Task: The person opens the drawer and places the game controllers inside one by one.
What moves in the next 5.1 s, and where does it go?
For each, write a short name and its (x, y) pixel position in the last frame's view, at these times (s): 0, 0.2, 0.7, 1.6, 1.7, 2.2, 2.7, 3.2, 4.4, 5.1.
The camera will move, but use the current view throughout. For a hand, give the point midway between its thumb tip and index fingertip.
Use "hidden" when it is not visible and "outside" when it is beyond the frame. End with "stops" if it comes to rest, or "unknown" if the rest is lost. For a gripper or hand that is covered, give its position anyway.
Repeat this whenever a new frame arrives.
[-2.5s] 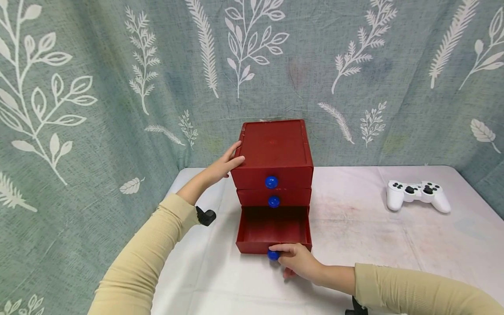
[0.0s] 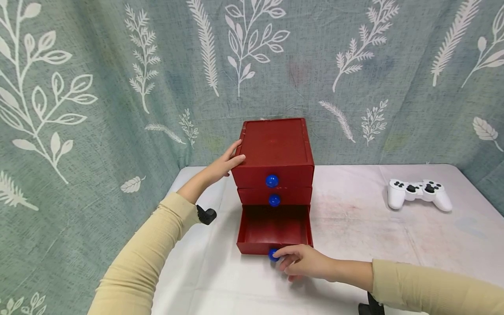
right hand: (270, 264) (274, 260) (287, 243) (323, 211) (329, 206) (354, 193) (377, 182) (394, 172) (427, 183) (421, 190)

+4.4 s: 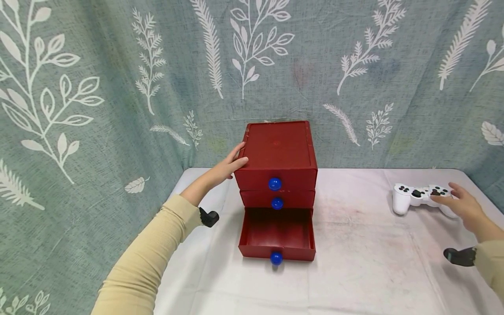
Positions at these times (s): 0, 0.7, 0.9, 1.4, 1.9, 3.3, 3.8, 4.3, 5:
white game controller: (424, 196) (420, 197) (419, 197) (415, 198) (412, 200) hidden (405, 189) (396, 191) (381, 196)

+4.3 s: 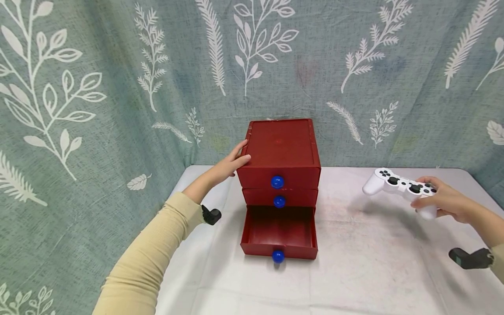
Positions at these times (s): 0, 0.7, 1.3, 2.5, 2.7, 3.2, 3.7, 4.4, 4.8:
white game controller: (400, 191) (386, 195) (374, 197) (342, 212) (334, 214) (320, 217) (310, 220) (295, 223) (291, 222)

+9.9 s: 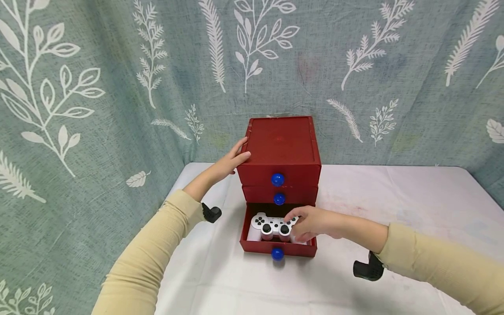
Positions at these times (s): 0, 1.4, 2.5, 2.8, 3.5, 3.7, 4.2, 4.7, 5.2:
red drawer with blue knob: (278, 242) (278, 242) (281, 235) (280, 230) (280, 223) (280, 221) (280, 217) (280, 213) (280, 210)
right hand: (278, 228) (266, 260) (268, 246) (266, 241) (265, 233) (266, 231) (267, 226) (266, 223) (267, 219)

